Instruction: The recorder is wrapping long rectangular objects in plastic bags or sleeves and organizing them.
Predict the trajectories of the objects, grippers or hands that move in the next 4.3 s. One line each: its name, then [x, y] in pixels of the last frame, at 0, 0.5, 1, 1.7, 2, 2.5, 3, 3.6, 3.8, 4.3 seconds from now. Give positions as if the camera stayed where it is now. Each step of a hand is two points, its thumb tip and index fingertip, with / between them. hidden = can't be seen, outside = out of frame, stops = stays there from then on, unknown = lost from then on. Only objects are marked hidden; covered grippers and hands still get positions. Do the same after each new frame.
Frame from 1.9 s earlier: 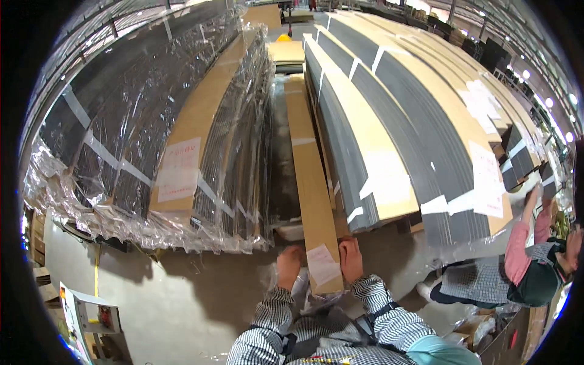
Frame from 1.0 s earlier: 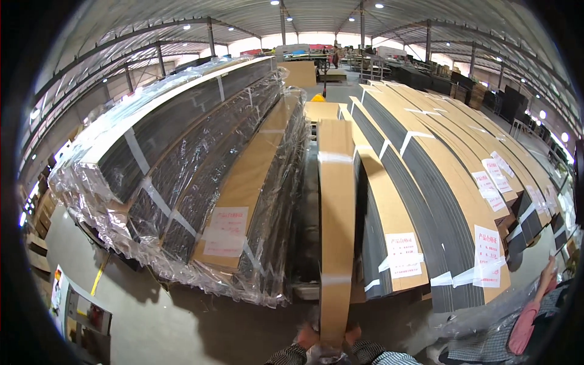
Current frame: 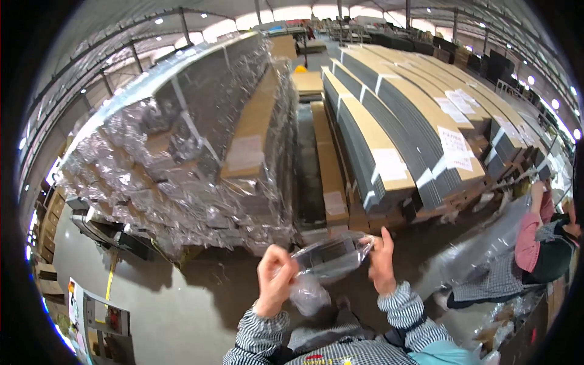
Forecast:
long cardboard strip bundle: [332, 259] [317, 161] [274, 81] [242, 101] stops
long cardboard strip bundle: [328, 160] hidden hidden [331, 157] [322, 179] [331, 194] [331, 194] [333, 182] [334, 181] [334, 186]
bunch of clear plastic sleeves: [308, 294] [245, 292] [240, 269] [267, 248] [273, 273] [318, 305] [319, 308] [314, 288] [317, 287] [312, 267]
left hand: [292, 261]/[285, 263] [185, 232]/[174, 204] [216, 243]/[207, 235] [235, 234]/[232, 225] [241, 247]/[236, 234] [307, 289]/[303, 287] [323, 304]/[323, 303] [332, 268]/[332, 268] [327, 249]/[327, 250] [329, 261]/[332, 268]
right hand: [360, 266]/[379, 231] [327, 261]/[344, 232] [296, 56]/[293, 62] [342, 210]/[342, 195] [324, 259]/[325, 236] [343, 273]/[346, 272] [368, 303]/[365, 301] [364, 260]/[364, 259] [360, 246]/[361, 244] [361, 257]/[362, 257]

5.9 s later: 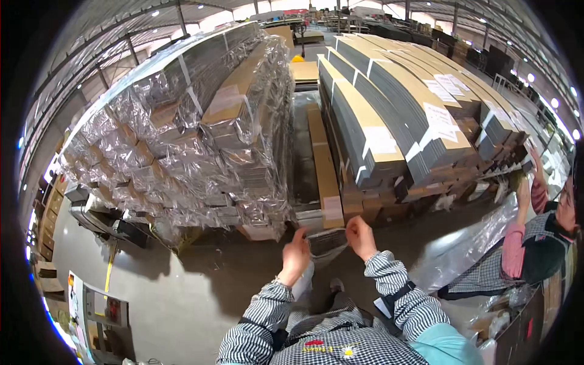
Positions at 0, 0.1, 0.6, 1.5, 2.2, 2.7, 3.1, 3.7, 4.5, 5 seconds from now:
long cardboard strip bundle: [327, 245] [331, 243] [328, 147] [243, 60] stops
long cardboard strip bundle: [324, 164] [324, 164] [320, 144] [316, 123] [315, 173] [319, 173] [319, 173] [319, 173] [326, 169] [330, 175]
bunch of clear plastic sleeves: [301, 278] [300, 271] [242, 255] [256, 216] [274, 252] [298, 263] [306, 243] [313, 282] [308, 271] [306, 248]
left hand: [304, 243]/[305, 228] [296, 226]/[298, 212] [172, 186]/[160, 151] [237, 216]/[231, 205] [241, 227]/[236, 216] [269, 231]/[265, 215] [285, 219]/[286, 205] [313, 279]/[313, 281] [316, 251]/[317, 253] [323, 232]/[325, 234]
right hand: [349, 230]/[349, 228] [362, 235]/[372, 212] [329, 269]/[338, 236] [306, 142]/[314, 131] [319, 237]/[324, 219] [302, 254]/[306, 245] [321, 226]/[318, 219] [352, 264]/[349, 266] [345, 247]/[344, 246] [358, 235]/[354, 237]

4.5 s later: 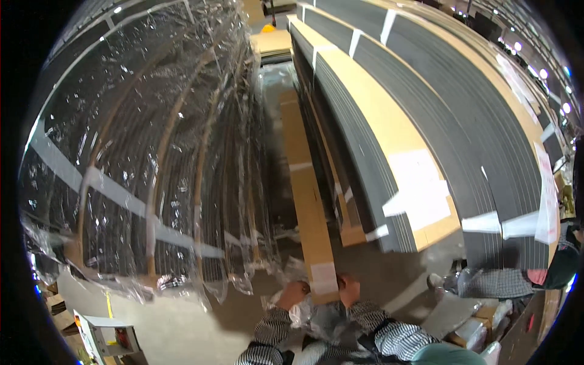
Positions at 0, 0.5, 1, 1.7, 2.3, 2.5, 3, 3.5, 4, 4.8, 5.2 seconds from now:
long cardboard strip bundle: [305, 187] [311, 195] [313, 194] [338, 320] [304, 335] [292, 353] [244, 35] [156, 21] [95, 34] stops
bunch of clear plastic sleeves: [299, 312] [292, 291] [307, 305] [296, 336] outside outside outside outside outside outside outside
left hand: [305, 287]/[306, 287] [310, 266]/[313, 269] [307, 264]/[310, 269] [285, 335]/[276, 316] [272, 328]/[270, 316] outside outside/[100, 354] [152, 362]/[140, 348] outside unknown
right hand: [340, 279]/[339, 276] [355, 258]/[349, 260] [358, 273]/[354, 269] [346, 303]/[339, 293] [336, 300]/[338, 298] [332, 354]/[346, 320] [314, 302]/[337, 235] outside unknown

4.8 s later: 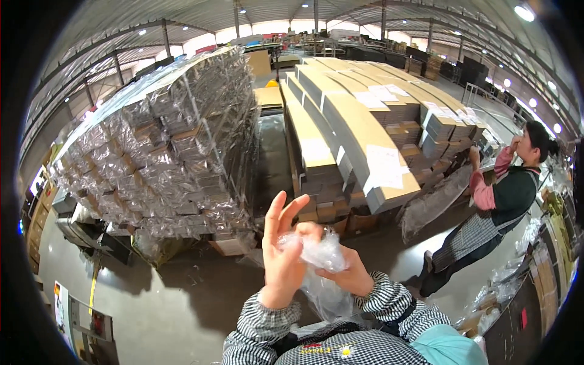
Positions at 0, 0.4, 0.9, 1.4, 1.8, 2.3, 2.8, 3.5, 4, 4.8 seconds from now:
long cardboard strip bundle: [351, 123] [351, 123] [351, 123] [351, 123] [342, 127] [343, 126] [352, 161] [324, 189] [433, 253] [332, 273]
bunch of clear plastic sleeves: [324, 278] [347, 272] [373, 256] [370, 261] [366, 242] [359, 249] [349, 272] [334, 294] [308, 310] [313, 311]
left hand: [298, 238]/[287, 197] [338, 230]/[345, 219] [358, 242]/[356, 243] [353, 241]/[364, 230] [360, 184]/[361, 190] [351, 173]/[349, 171] [350, 212]/[353, 225] [322, 257]/[323, 249] [335, 282]/[335, 281] [312, 290]/[313, 293]
right hand: [313, 272]/[313, 243] [351, 250]/[359, 233] [420, 217]/[414, 224] [412, 226]/[412, 225] [405, 173]/[404, 179] [395, 157]/[389, 162] [393, 200]/[385, 206] [346, 243]/[334, 247] [353, 268]/[346, 271] [343, 254]/[335, 252]

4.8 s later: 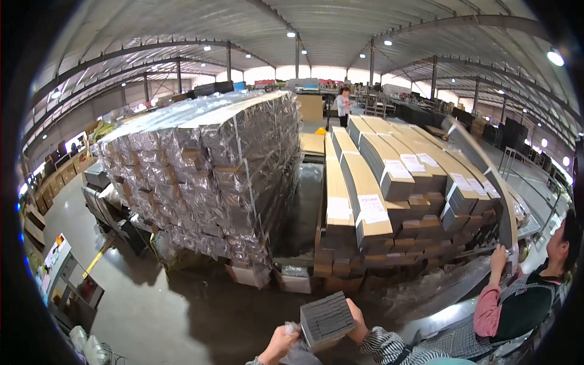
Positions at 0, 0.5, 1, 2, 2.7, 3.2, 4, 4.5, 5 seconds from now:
long cardboard strip bundle: [327, 321] [312, 325] [305, 317] [306, 204] [294, 214] stops
long cardboard strip bundle: [360, 178] [360, 178] [360, 178] [360, 178] [360, 178] [360, 185] [363, 193] stops
bunch of clear plastic sleeves: [297, 349] [295, 349] [271, 340] [239, 260] [226, 262] [271, 286] [339, 313] [351, 304] [352, 314]
left hand: [302, 330]/[302, 333] [289, 324]/[289, 328] [287, 327]/[293, 311] [214, 239]/[217, 234] [223, 242]/[222, 237] [257, 237]/[266, 231] [345, 289]/[345, 293] [349, 289]/[338, 284] [348, 288]/[349, 296]
right hand: [340, 306]/[334, 302] [324, 308]/[325, 307] [323, 307]/[322, 306] [296, 227]/[312, 220] [269, 240]/[264, 236] [365, 243]/[379, 224] [385, 293]/[375, 305] [386, 282]/[384, 279] [404, 290]/[394, 306]

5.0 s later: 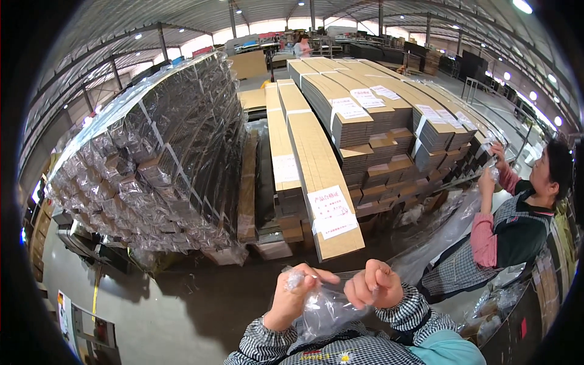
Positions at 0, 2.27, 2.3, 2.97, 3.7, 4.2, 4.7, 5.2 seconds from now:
long cardboard strip bundle: [312, 151] [307, 191] [306, 199] [285, 287] [252, 288] [237, 166] [247, 174] [222, 145]
bunch of clear plastic sleeves: [327, 310] hidden hidden [266, 306] [216, 324] [188, 283] hidden hidden
left hand: [313, 279]/[319, 284] [299, 288]/[296, 273] [297, 289]/[294, 275] [267, 298]/[259, 278] [190, 302]/[196, 302] [154, 262]/[154, 256] [162, 247]/[160, 243] [181, 235]/[180, 231]
right hand: [385, 272]/[377, 291] [329, 280]/[332, 263] [328, 280]/[328, 267] [298, 271]/[298, 267] [286, 319]/[284, 288] [247, 220]/[261, 205] [250, 168]/[255, 170] [229, 169]/[234, 153]

